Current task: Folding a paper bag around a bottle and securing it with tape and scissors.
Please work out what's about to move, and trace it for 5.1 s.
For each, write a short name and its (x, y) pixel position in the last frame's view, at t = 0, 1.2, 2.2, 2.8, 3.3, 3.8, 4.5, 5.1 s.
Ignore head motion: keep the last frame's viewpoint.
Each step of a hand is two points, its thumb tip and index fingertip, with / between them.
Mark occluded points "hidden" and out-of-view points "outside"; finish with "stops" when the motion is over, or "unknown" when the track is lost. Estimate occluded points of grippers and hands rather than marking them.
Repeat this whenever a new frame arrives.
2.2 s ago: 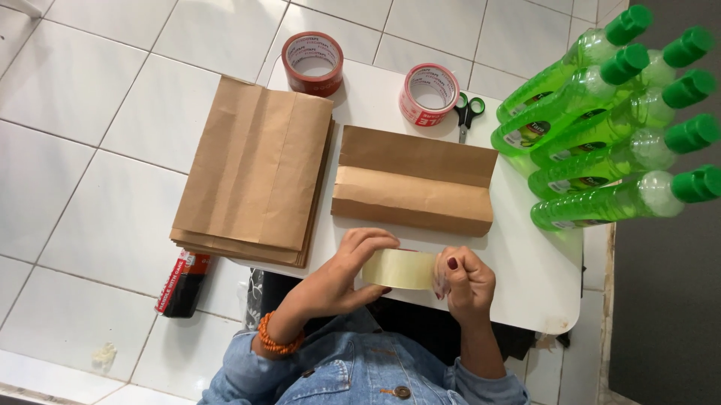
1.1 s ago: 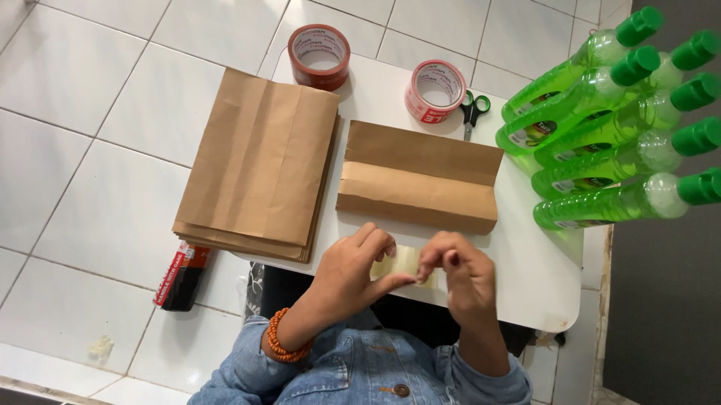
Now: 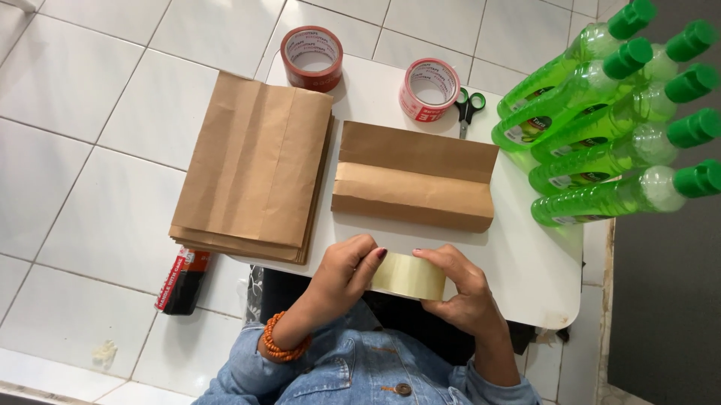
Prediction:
clear packing tape roll: (408, 276) (388, 259) (415, 263) (435, 250) (437, 252) (435, 253) (440, 250) (444, 255)
green and black scissors: (466, 113) (464, 115) (515, 99) (512, 260) (478, 283) (461, 316) (457, 334) (443, 305)
left hand: (381, 251)/(364, 267) (361, 237)/(339, 256) (386, 244)/(368, 265) (405, 237)/(391, 258) (407, 250)/(398, 263) (407, 256)/(403, 267) (413, 261)/(404, 272) (414, 269)/(407, 278)
right hand: (421, 290)/(416, 253) (472, 91)/(473, 88) (523, 99)/(533, 92) (518, 302)/(489, 303) (465, 325)/(456, 322) (464, 358)/(445, 351) (502, 370)/(433, 353) (479, 342)/(418, 323)

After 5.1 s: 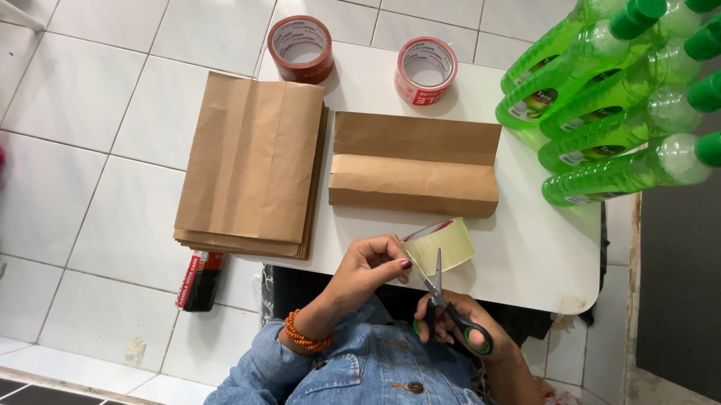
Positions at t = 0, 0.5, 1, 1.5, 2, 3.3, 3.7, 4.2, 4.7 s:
clear packing tape roll: (439, 246) (437, 246) (439, 246) (438, 247) (438, 246) (435, 247) (436, 247) (436, 245) (491, 241)
green and black scissors: (438, 298) (431, 291) (431, 292) (430, 295) (428, 295) (512, 251) (524, 248) stops
left hand: (409, 262)/(403, 271) (407, 261)/(400, 270) (407, 261)/(399, 270) (407, 260)/(398, 271) (407, 262)/(398, 272) (400, 266)/(397, 274) (418, 292)/(421, 296) (405, 271)/(400, 226) (379, 267)/(383, 249)
right hand: (476, 335)/(418, 315) (467, 322)/(416, 312) (461, 328)/(422, 317) (457, 329)/(422, 319) (453, 328)/(424, 321) (518, 281)/(537, 250) (433, 296)/(434, 296) (454, 291)/(456, 298) (598, 307)/(595, 317)

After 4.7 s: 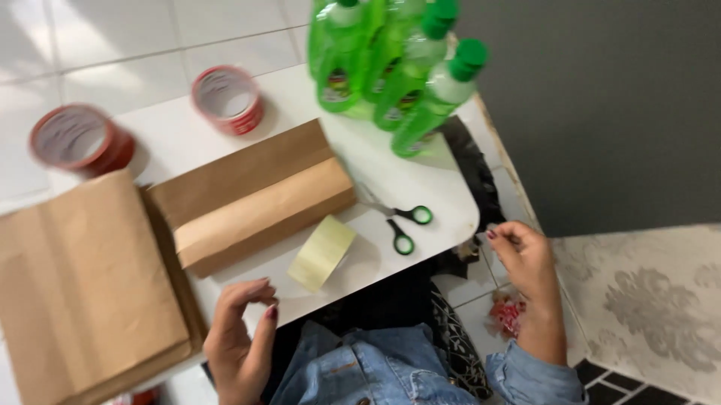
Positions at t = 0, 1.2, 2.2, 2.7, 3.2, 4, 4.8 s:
clear packing tape roll: (322, 253) (322, 253) (322, 253) (311, 263) (293, 273) (311, 271) (314, 280)
left hand: (268, 306)/(265, 287) (342, 292)/(352, 276) (268, 288)/(268, 269) (279, 291)/(280, 271) (284, 270)/(286, 254) (296, 283)/(297, 275) (293, 272)/(295, 280)
right hand: (489, 234)/(491, 243) (468, 237)/(484, 218) (501, 236)/(502, 232) (479, 236)/(486, 233) (362, 269)/(359, 220) (348, 260)/(346, 229) (342, 291)/(353, 249)

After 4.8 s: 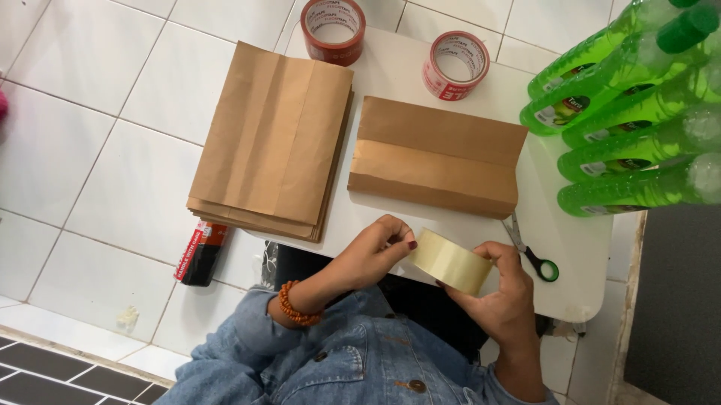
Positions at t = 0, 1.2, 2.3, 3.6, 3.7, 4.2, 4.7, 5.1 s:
clear packing tape roll: (452, 261) (452, 257) (455, 262) (503, 251) (507, 253) (498, 228) (474, 209) (482, 180)
folded brown paper bag: (436, 159) (436, 159) (436, 159) (446, 173) (443, 174) (432, 178) stops
left hand: (412, 241)/(408, 249) (404, 207)/(415, 218) (430, 195)/(432, 196) (408, 206)/(415, 146) (403, 153)/(414, 152) (406, 180)/(416, 172) stops
right hand: (444, 284)/(480, 254) (439, 293)/(468, 244) (441, 290)/(474, 238) (533, 269)/(558, 215) (537, 272)/(561, 216) (528, 238)/(552, 184) (486, 203)/(506, 160) (490, 156)/(498, 130)

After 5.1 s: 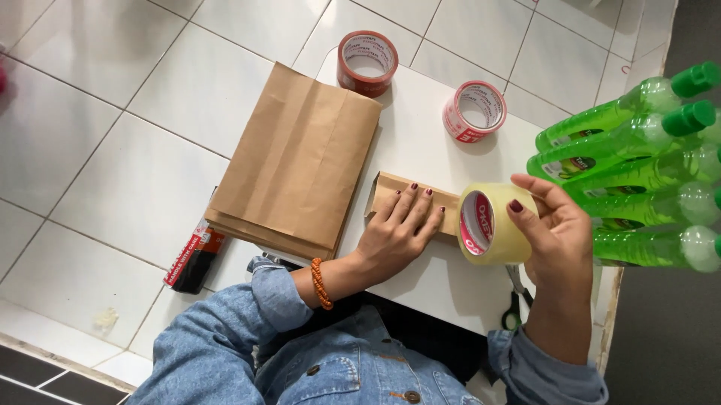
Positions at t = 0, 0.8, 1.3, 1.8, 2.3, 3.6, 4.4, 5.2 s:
clear packing tape roll: (497, 224) (485, 235) (481, 244) (482, 236) (484, 241) (486, 209) (483, 210) (479, 233)
right hand: (512, 206)/(518, 181) (497, 212)/(500, 194) (496, 219)/(497, 204) (504, 215)/(500, 195) (502, 246)/(524, 201) (508, 188)/(518, 162) (500, 185)/(504, 162) (497, 212)/(503, 187)

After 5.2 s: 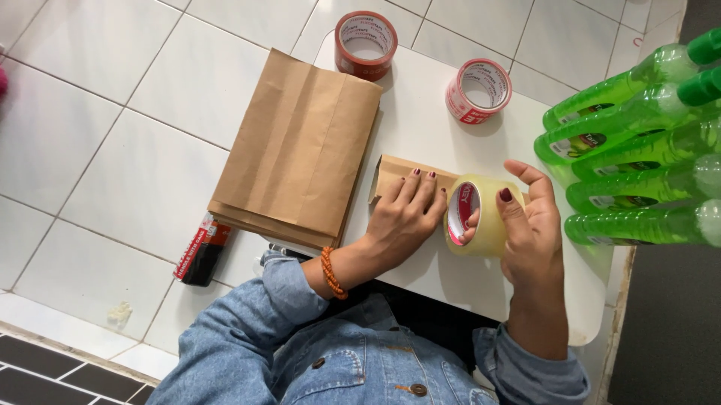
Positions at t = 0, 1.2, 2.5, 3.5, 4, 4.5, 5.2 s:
clear packing tape roll: (483, 215) (489, 204) (484, 216) (484, 241) (501, 209) (490, 207) (482, 198)
right hand: (502, 193)/(507, 167) (513, 184)/(522, 157) (507, 205)/(517, 176) (510, 234)/(526, 200) (534, 209)/(558, 175) (517, 198)/(535, 165) (499, 174)/(505, 147)

